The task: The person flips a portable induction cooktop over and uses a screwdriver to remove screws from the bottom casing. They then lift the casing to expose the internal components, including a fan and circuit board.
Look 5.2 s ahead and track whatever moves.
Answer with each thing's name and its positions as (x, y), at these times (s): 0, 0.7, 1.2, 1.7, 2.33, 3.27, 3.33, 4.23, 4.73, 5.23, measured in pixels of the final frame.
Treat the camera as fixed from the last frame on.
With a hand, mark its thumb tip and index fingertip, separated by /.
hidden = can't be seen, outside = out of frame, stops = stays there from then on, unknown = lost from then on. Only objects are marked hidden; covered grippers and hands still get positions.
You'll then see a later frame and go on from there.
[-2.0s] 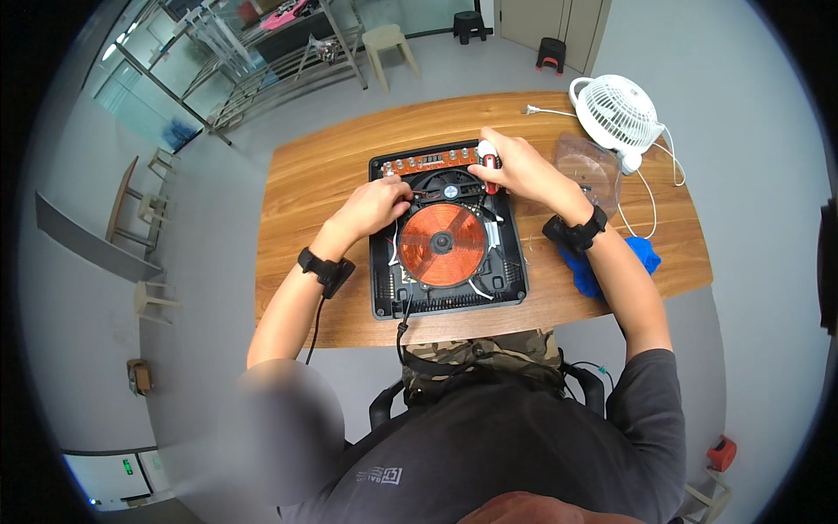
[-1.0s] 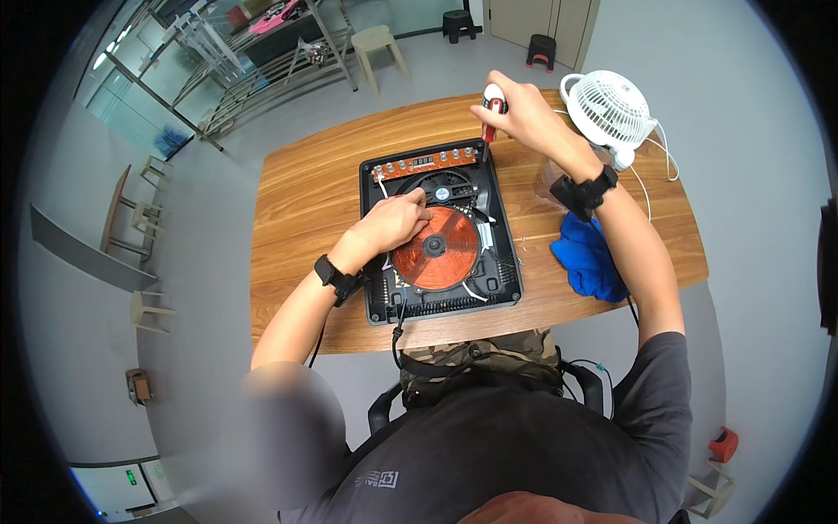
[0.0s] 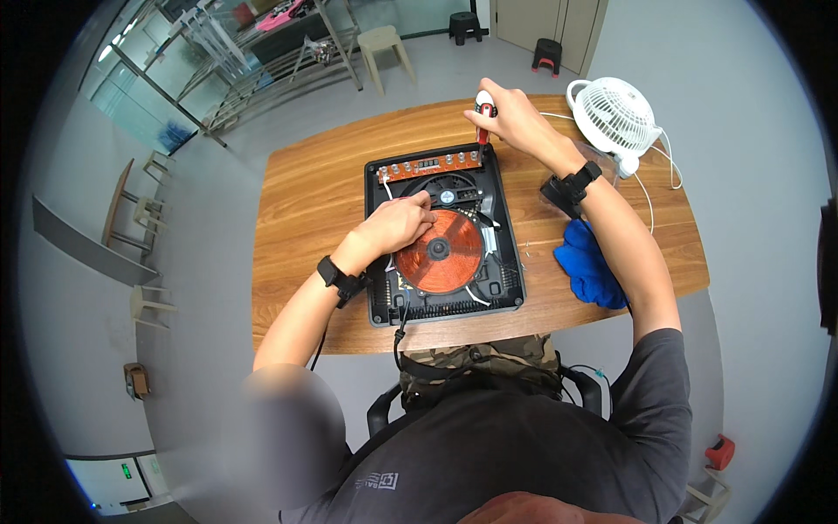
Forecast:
right hand: (468, 112)/(486, 102) (468, 113)/(487, 103) (472, 113)/(491, 104) (469, 112)/(489, 103) (458, 100)/(489, 100) (460, 115)/(482, 117) (458, 116)/(483, 119) (462, 103)/(470, 97) (477, 111)/(482, 98) (471, 110)/(485, 97)

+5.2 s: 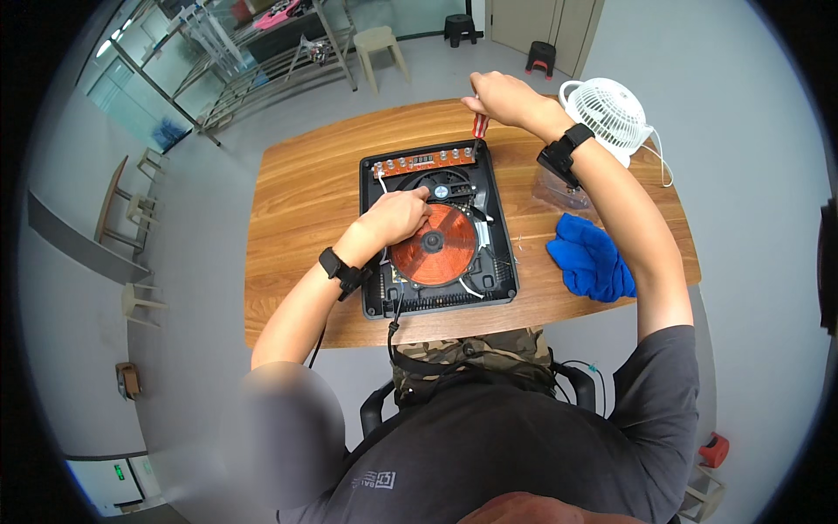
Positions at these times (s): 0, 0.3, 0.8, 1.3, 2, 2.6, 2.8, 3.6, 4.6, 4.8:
left hand: (428, 218)/(422, 217) (427, 217)/(423, 217) (428, 218)/(424, 216) (428, 218)/(426, 216) (428, 221)/(428, 212) (424, 223)/(426, 215) (421, 223)/(422, 215) (421, 218)/(419, 215) (456, 162)/(458, 155) (460, 162)/(461, 152)
right hand: (466, 106)/(480, 95) (472, 116)/(471, 96) (472, 108)/(483, 96) (464, 102)/(492, 100) (448, 104)/(463, 96) (455, 106)/(466, 97) (447, 104)/(458, 98) (449, 109)/(457, 109) (480, 119)/(478, 112) (481, 118)/(480, 110)

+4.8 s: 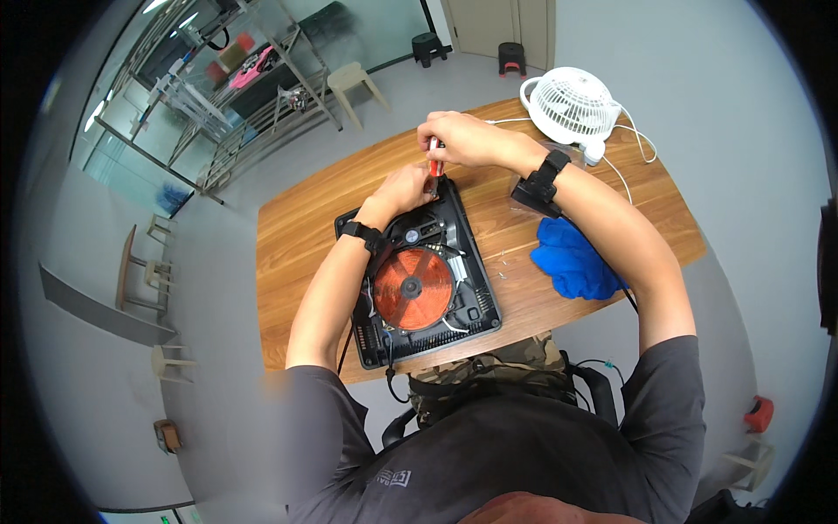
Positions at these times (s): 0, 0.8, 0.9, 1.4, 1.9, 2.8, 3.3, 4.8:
red and white screwdriver: (435, 162) (517, 141) (527, 144) (527, 145) (371, 163) (329, 190) stops
left hand: (429, 196)/(428, 187) (489, 215)/(488, 208) (493, 223)/(494, 213) (491, 221)/(489, 209) (369, 196)/(366, 187) (333, 194)/(333, 194) (339, 195)/(331, 189) (344, 200)/(333, 193)
right hand: (430, 155)/(428, 147) (502, 127)/(511, 116) (512, 129)/(522, 117) (513, 129)/(525, 117) (353, 155)/(364, 138) (310, 188)/(323, 175) (318, 187)/(319, 169) (313, 195)/(315, 174)

